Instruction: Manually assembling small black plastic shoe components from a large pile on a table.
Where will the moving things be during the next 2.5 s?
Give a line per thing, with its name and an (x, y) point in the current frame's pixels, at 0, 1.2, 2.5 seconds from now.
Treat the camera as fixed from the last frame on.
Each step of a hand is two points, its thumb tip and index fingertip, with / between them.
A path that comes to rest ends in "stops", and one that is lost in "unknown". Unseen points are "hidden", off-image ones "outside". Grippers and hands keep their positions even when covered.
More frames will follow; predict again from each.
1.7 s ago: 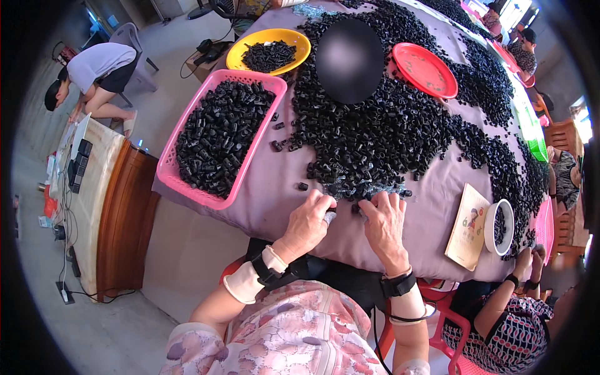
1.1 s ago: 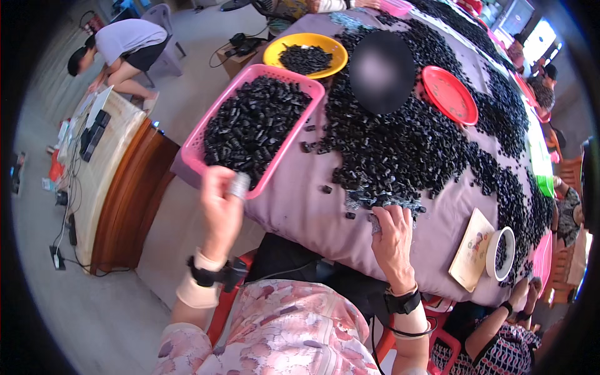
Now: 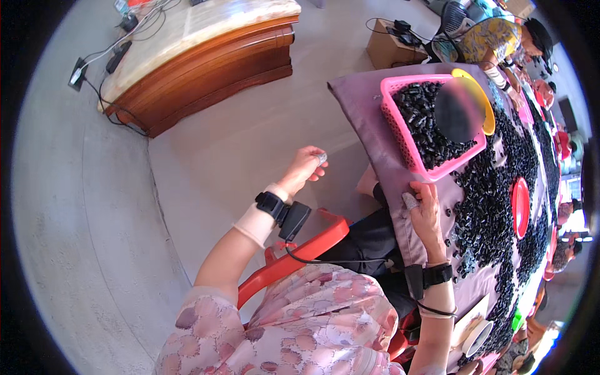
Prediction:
left hand: (323, 155)/(325, 155) (326, 165)/(329, 167) (339, 190)/(344, 189)
right hand: (409, 197)/(414, 184) (403, 176)/(385, 143) (369, 171)/(370, 160)

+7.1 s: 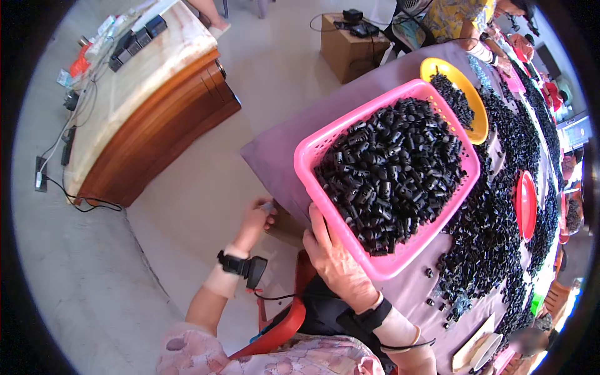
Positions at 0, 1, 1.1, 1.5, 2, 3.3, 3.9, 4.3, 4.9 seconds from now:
pink perforated plastic basket: (388, 176) (391, 168) (392, 172) (281, 180) (208, 210) (285, 206) (277, 200) (269, 204) (231, 199)
right hand: (324, 247)/(319, 232) (396, 234)/(387, 222) (396, 239)/(388, 228) (308, 275)/(309, 237) (260, 300)/(265, 276) (347, 301)/(343, 291) (347, 298)/(343, 289) (346, 297)/(342, 288) (341, 293)/(337, 285)

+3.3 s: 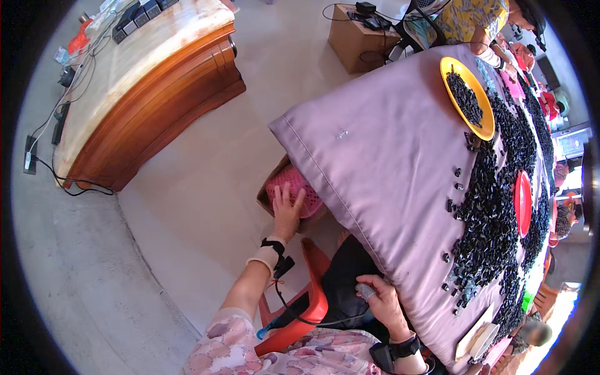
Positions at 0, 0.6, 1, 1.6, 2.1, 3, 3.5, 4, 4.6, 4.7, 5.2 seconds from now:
pink perforated plastic basket: (292, 190) (288, 184) (282, 187) (237, 182) (215, 138) (409, 130) stops
left hand: (296, 206)/(301, 188) (288, 203)/(293, 176) (274, 210)/(274, 182) (206, 217)/(202, 206) (161, 216)/(158, 200) (356, 130)/(355, 120) (338, 206)/(335, 206) (359, 254)/(360, 252) (334, 244)/(338, 240) (334, 243)/(337, 239) unknown
right hand: (363, 289)/(359, 279) (363, 286)/(358, 277) (361, 285)/(357, 276) (356, 282)/(352, 272) (358, 282)/(357, 273) (364, 302)/(361, 295) (369, 308)/(364, 298) (380, 308)/(373, 302) stops

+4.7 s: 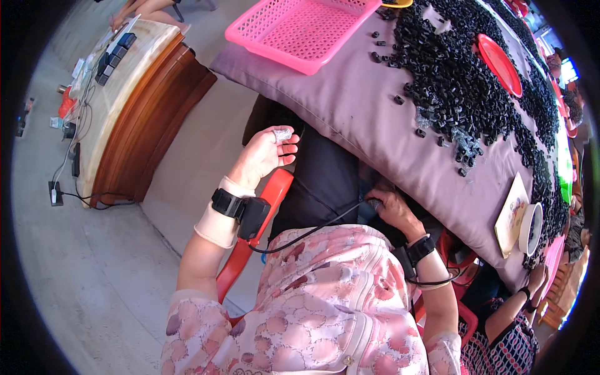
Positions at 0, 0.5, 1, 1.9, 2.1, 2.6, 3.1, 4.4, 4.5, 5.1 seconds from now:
small black plastic component: hidden hidden hidden hidden hidden hidden hidden (396, 108) (398, 111) (403, 124)
right hand: (378, 207)/(367, 199) (379, 205)/(368, 196) (383, 189)/(375, 176) (369, 196)/(363, 179) (375, 219)/(372, 206) (475, 231)/(477, 212) (489, 179)/(484, 154) (413, 149)/(413, 136) (412, 152)/(413, 136) (420, 159)/(421, 139)

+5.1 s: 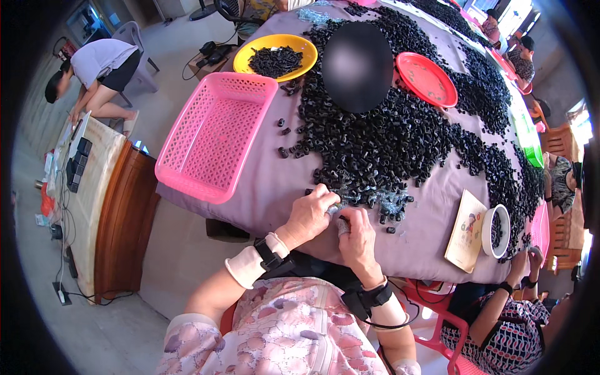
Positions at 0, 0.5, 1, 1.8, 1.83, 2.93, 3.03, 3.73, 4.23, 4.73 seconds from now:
small black plastic component: (322, 205) (330, 215) (328, 211) (324, 204) (325, 205) (330, 207) stops
left hand: (328, 206)/(334, 200) (329, 221)/(335, 208) (311, 203)/(319, 189) (315, 207)/(327, 197) (315, 207)/(327, 198) (324, 211)/(331, 202) (324, 210)/(332, 202) (323, 211)/(333, 203) (322, 208)/(333, 203) (319, 206)/(329, 200)

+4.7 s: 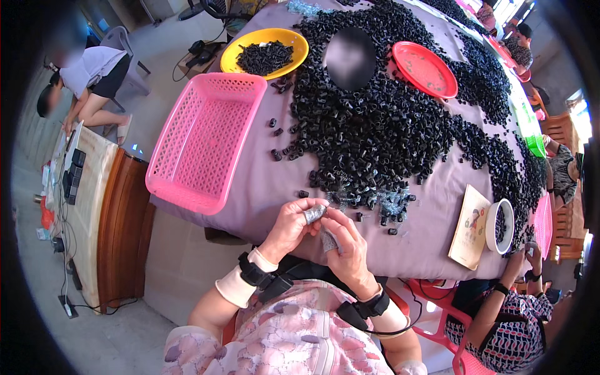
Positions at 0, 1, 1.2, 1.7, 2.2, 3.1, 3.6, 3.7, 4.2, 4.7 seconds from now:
left hand: (317, 209)/(327, 203) (319, 206)/(327, 201) (322, 211)/(331, 206) (332, 221)/(338, 219) (334, 222)/(334, 222) (339, 237)/(344, 234) (338, 232)/(339, 232) (339, 231)/(341, 232) (322, 215)/(341, 213) (317, 218)/(325, 208)
right hand: (334, 240)/(324, 219) (340, 228)/(340, 204) (343, 224)/(342, 203) (343, 228)/(349, 208) (346, 229)/(345, 210) (358, 229)/(359, 198) (339, 224)/(341, 198) (340, 225)/(339, 202) (345, 238)/(344, 224) (353, 243)/(350, 229)

